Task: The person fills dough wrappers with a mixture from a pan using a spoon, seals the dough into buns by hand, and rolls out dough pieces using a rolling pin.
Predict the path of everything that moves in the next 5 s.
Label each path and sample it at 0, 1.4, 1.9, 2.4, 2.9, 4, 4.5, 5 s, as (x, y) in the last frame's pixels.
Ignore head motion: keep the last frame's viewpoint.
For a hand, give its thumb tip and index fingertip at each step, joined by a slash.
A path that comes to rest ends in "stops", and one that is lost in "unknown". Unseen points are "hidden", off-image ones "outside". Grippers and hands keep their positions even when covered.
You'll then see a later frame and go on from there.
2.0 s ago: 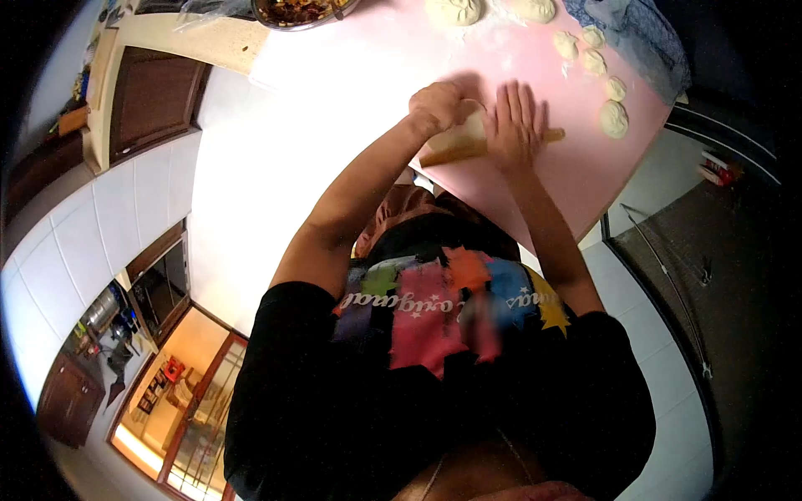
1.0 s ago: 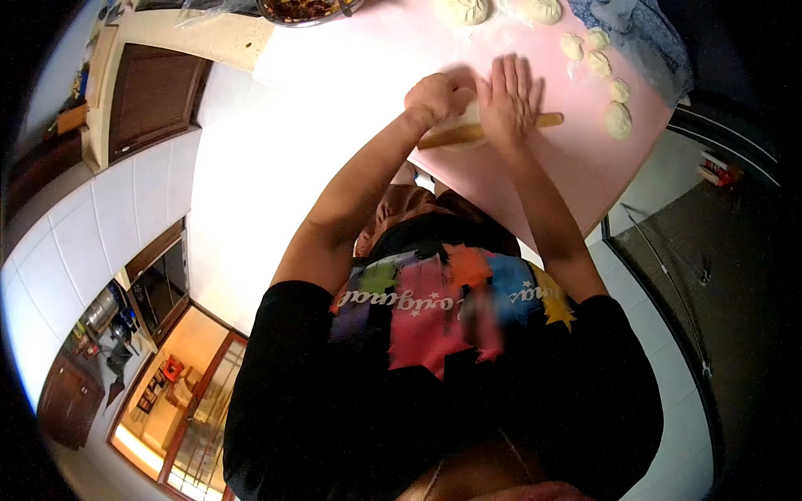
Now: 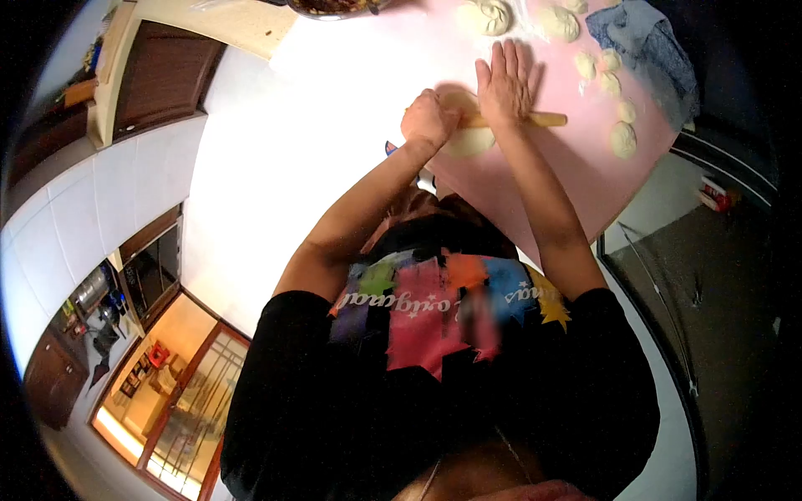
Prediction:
wooden rolling pin: (493, 120) outside stops
metal spoon: hidden outside outside outside outside outside outside (416, 3)
dough wrapper / bun: (464, 123) (317, 82) (316, 42) (327, 44) (319, 48) outside outside (313, 37)
left hand: (454, 113)/(440, 101) (275, 51)/(336, 23) (281, 17)/outside (290, 23)/(340, 5) (277, 26)/(334, 12) outside outside (274, 20)/(322, 7)
right hand: (479, 64)/(500, 43) outside outside outside (426, 7)/(424, 9) outside outside (443, 27)/(439, 28)

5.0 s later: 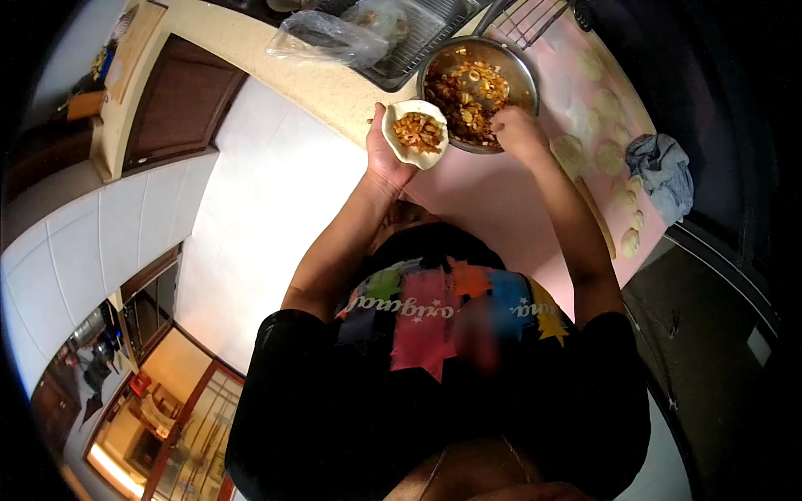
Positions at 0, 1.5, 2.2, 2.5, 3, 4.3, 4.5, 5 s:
metal spoon: (482, 103) (511, 114) (497, 114) (481, 112) (491, 104) (476, 150) stops
dough wrapper / bun: (415, 133) (435, 112) (421, 114) (424, 114) (426, 111) (438, 120) (435, 122) (447, 128)
left hand: (376, 105)/(421, 103) (391, 84)/(438, 75) (377, 90)/(423, 78) (377, 87)/(424, 79) (379, 83)/(426, 72) (385, 86)/(445, 74) (385, 84)/(444, 75) (402, 81)/(459, 88)
right hand: (503, 131)/(498, 128) (516, 133)/(513, 121) (515, 127)/(508, 125) (502, 139)/(498, 119) (501, 139)/(500, 120) (481, 143)/(491, 113) (480, 140)/(486, 121) (485, 135)/(490, 120)

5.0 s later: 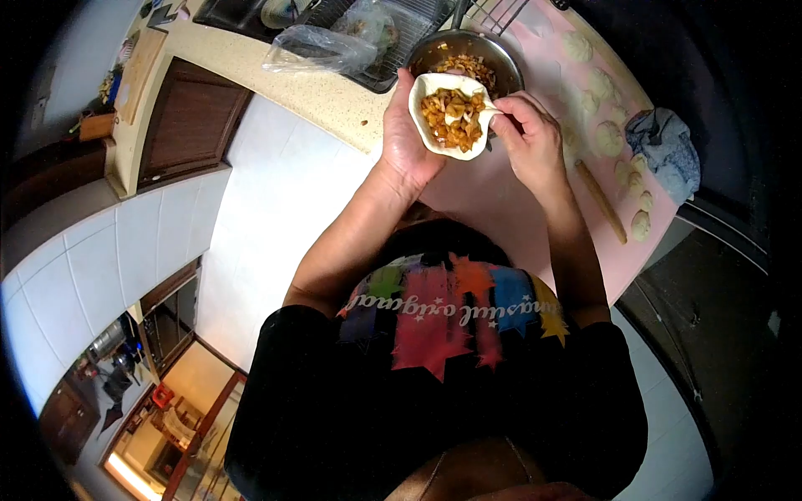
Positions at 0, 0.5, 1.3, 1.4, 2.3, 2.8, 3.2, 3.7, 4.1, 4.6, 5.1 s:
dough wrapper / bun: (451, 115) (459, 121) (458, 114) (459, 113) (461, 86) (462, 87) (464, 90) (465, 79) (466, 88) (467, 89) (466, 99)
left hand: (399, 71)/(459, 73) (462, 87)/(467, 87) (479, 91)/(478, 92) (477, 89)/(477, 91) (473, 86)/(465, 63) (474, 77)/(470, 63) (478, 73)/(475, 68) (471, 67)/(475, 50) (472, 73)/(478, 60) (474, 67)/(480, 67) (480, 79)/(487, 73)
right hand: (492, 119)/(495, 103) (493, 118)/(495, 102) (487, 114)/(488, 98) (492, 110)/(493, 92) (484, 96)/(489, 76) (488, 91)/(494, 76) (487, 94)/(492, 77) (484, 89)/(490, 80) (484, 89)/(492, 79) (483, 93)/(491, 82) (478, 94)/(489, 82)

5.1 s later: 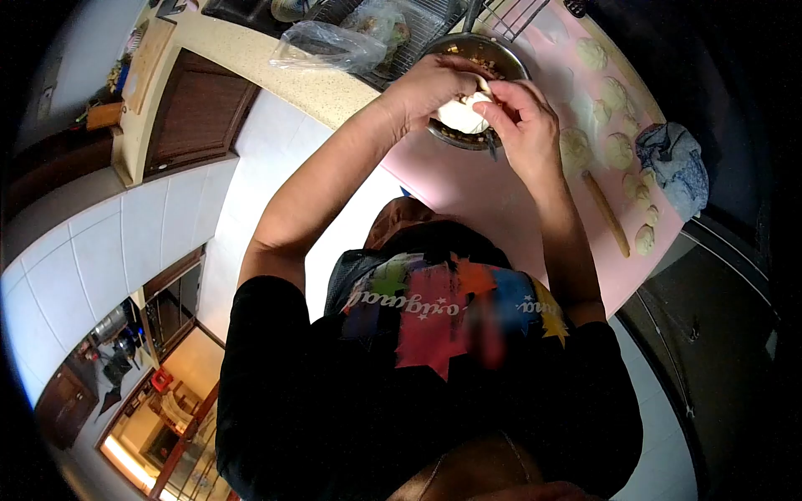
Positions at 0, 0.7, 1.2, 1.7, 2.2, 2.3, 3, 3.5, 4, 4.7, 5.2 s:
dough wrapper / bun: (465, 108) (469, 110) (470, 97) (464, 107) (461, 104) (462, 107) (463, 134) (476, 91) (477, 155) (590, 106) (549, 110)
left hand: (481, 86)/(490, 79) (483, 76)/(490, 73) (432, 40)/(493, 70) (433, 35)/(495, 74) (410, 36)/(487, 72) (414, 36)/(489, 76) (463, 57)/(501, 110) (409, 54)/(474, 48) (454, 95)/(493, 104) (510, 179)/(516, 195) (526, 184)/(524, 192)
right hand: (478, 103)/(491, 89) (485, 109)/(498, 95) (495, 103)/(506, 92) (488, 117)/(492, 96) (484, 122)/(490, 102) (483, 127)/(487, 103) (486, 155)/(471, 142) (499, 103)/(508, 89) (448, 195)/(468, 116) (577, 103)/(589, 90) (540, 121)/(549, 94)

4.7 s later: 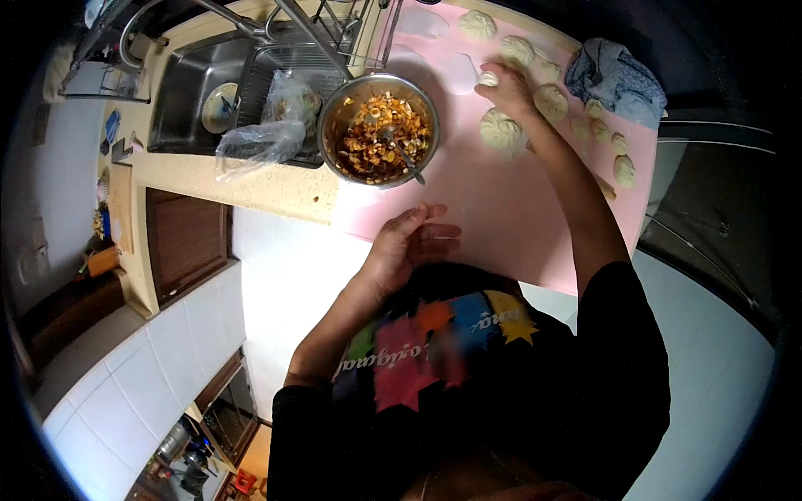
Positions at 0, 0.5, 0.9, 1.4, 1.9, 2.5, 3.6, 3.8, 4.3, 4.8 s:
wooden rolling pin: (589, 175) (589, 175) (589, 175) (589, 175) (589, 175) (589, 175) (589, 175) (589, 175) (573, 160) (545, 200)
dough wrapper / bun: (493, 80) (457, 108) (468, 112) (478, 116) stops
clump of dough pieces: (599, 130) (599, 130) (599, 130) (600, 127) (601, 124) (599, 131) (603, 146) (558, 209) (558, 214) (557, 219)
left hand: (419, 203)/(443, 211) (439, 199)/(453, 202) (464, 196)/(471, 201) (485, 216)/(489, 218) (520, 232)/(519, 229) (579, 250)/(574, 245) (553, 240)/(554, 238) (538, 240)/(534, 236) (570, 204)/(556, 173) (547, 220)/(531, 185)
right hand: (476, 87)/(482, 67) (448, 125)/(446, 94) (473, 118)/(481, 87) (582, 134)/(588, 121) (601, 128)/(606, 120) (603, 140)/(601, 124) (601, 151)/(596, 136) (559, 212)/(547, 202) (581, 176)/(587, 157) (571, 211)/(567, 191)

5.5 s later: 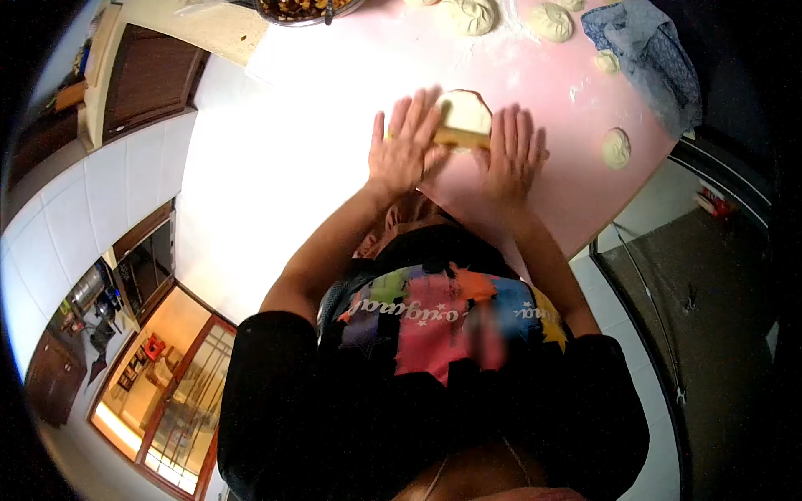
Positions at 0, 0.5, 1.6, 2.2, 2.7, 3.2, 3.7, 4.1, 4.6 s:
wooden rolling pin: (464, 139) (459, 147) (461, 119) (456, 144) (472, 168) (485, 161) (482, 163) (482, 188) (482, 165)
clump of dough pieces: (460, 119) (451, 116) (457, 121) (457, 121) (469, 132) (463, 138) (456, 142) (449, 137) (450, 132)
left hand: (449, 153)/(441, 107) (421, 154)/(418, 137) (439, 98)/(413, 54) (422, 146)/(414, 120) (441, 171)/(438, 156) (470, 123)/(465, 92) (460, 132)/(446, 116) (449, 114)/(443, 107) (442, 109)/(437, 102)
right hand: (475, 144)/(501, 112) (457, 124)/(485, 94) (496, 101)/(515, 75) (475, 145)/(496, 116) (487, 157)/(502, 140) (481, 142)/(496, 113) (476, 139)/(500, 110) (481, 191)/(501, 164) (475, 142)/(494, 116)

